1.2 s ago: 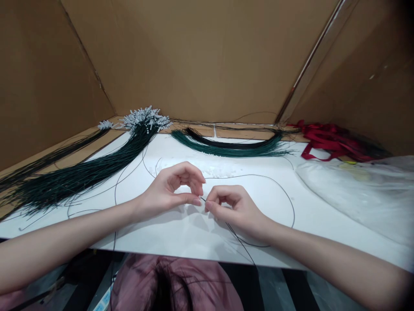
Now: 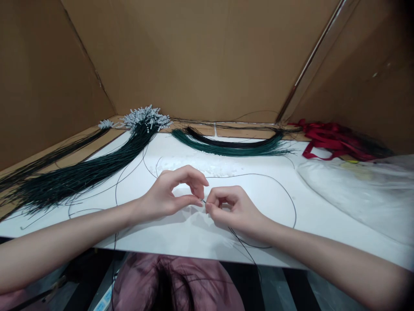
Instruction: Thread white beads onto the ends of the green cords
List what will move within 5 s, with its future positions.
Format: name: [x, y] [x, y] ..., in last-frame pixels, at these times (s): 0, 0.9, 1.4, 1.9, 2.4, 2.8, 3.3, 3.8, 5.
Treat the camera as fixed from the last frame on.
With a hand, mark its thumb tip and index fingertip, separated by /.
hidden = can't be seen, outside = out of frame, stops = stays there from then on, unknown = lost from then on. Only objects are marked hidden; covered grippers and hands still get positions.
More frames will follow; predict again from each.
left hand: [204, 202]/[205, 187] [204, 202]/[207, 182] [204, 202]/[206, 184] [205, 202]/[206, 182] [204, 204]/[205, 185] [205, 204]/[205, 184] [204, 205]/[204, 183] [205, 206]/[205, 179] [203, 198]/[206, 176]
right hand: [211, 212]/[212, 216] [211, 213]/[212, 216] [211, 212]/[212, 216] [212, 213]/[211, 217] [212, 214]/[211, 219] [210, 213]/[212, 217] [208, 211]/[209, 217] [207, 211]/[208, 216] [202, 198]/[208, 206]

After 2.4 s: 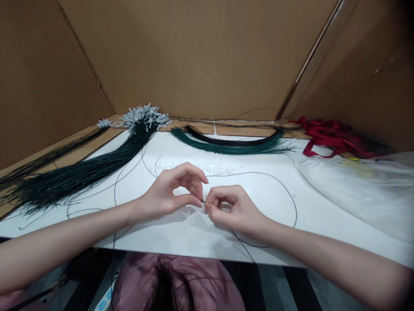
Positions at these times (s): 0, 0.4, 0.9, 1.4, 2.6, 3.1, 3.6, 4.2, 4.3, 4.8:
left hand: [204, 203]/[204, 184] [204, 203]/[204, 183] [204, 204]/[204, 181] [204, 205]/[204, 178] [202, 197]/[205, 175] [200, 193]/[206, 182] [202, 198]/[204, 188] [201, 191]/[199, 180] [201, 192]/[199, 181] [190, 167]/[193, 162]
right hand: [211, 213]/[211, 218] [209, 212]/[211, 216] [207, 210]/[208, 216] [206, 210]/[208, 215] [201, 197]/[207, 205] [199, 202]/[205, 204] [205, 204]/[211, 207] [205, 198]/[208, 206] stops

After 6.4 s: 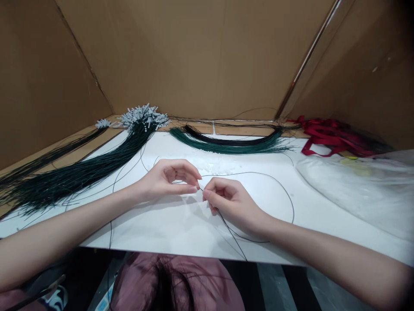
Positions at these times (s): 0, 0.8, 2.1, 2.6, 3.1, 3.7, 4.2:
left hand: [197, 191]/[198, 182] [201, 192]/[200, 191] [197, 193]/[198, 187] stops

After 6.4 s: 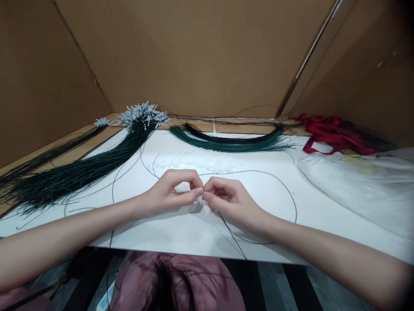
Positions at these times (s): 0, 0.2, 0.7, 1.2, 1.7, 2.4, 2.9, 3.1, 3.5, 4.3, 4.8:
small white bead: hidden hidden hidden hidden hidden [193, 168] [196, 190] [196, 188] [197, 189] [197, 190] [197, 199]
left hand: [203, 192]/[199, 198] [203, 193]/[199, 198] [200, 188]/[195, 194] [189, 165]/[189, 166] [192, 165]/[191, 165] [191, 166]/[190, 169] [198, 193]/[196, 179] [198, 189]/[198, 179] [198, 188]/[198, 179] [198, 189]/[199, 180] [198, 196]/[200, 193]
right hand: [203, 194]/[208, 202] [203, 196]/[207, 202] [205, 193]/[208, 202] [200, 196]/[206, 204] [199, 197]/[205, 206] [201, 196]/[205, 204] [203, 194]/[207, 202] [204, 195]/[208, 203] [204, 196]/[208, 202] [204, 199]/[208, 205] [205, 208]/[205, 211]

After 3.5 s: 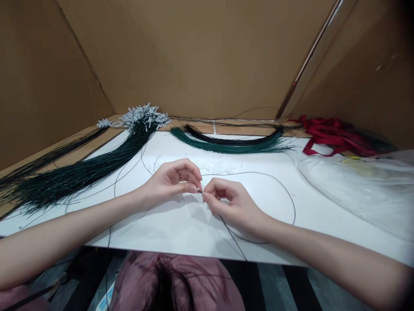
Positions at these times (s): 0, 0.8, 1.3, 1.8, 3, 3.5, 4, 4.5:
small white bead: [197, 189] [197, 191] [197, 200] stops
left hand: [198, 189]/[198, 180] [198, 189]/[199, 181] [199, 196]/[201, 193] [199, 197]/[202, 191] [201, 201]/[204, 190] stops
right hand: [204, 196]/[208, 203] [204, 199]/[208, 205] [205, 209]/[206, 211] [204, 208]/[205, 211] [208, 211]/[208, 212] [208, 211]/[208, 212] [207, 210]/[207, 212] [204, 203]/[204, 208]

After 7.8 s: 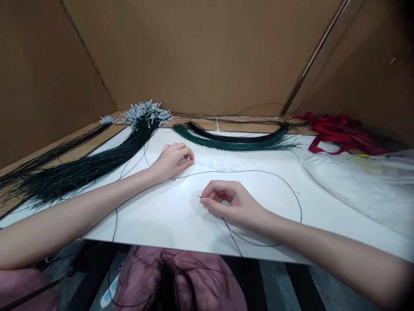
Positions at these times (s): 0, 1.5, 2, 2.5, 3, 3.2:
small white bead: hidden [192, 159] [194, 161] [199, 186] [201, 191] [202, 192]
left hand: [193, 162]/[191, 162] [191, 159]/[189, 160] [194, 161]/[192, 162] [199, 188]/[201, 179] [200, 194]/[202, 186] [200, 195]/[202, 186]

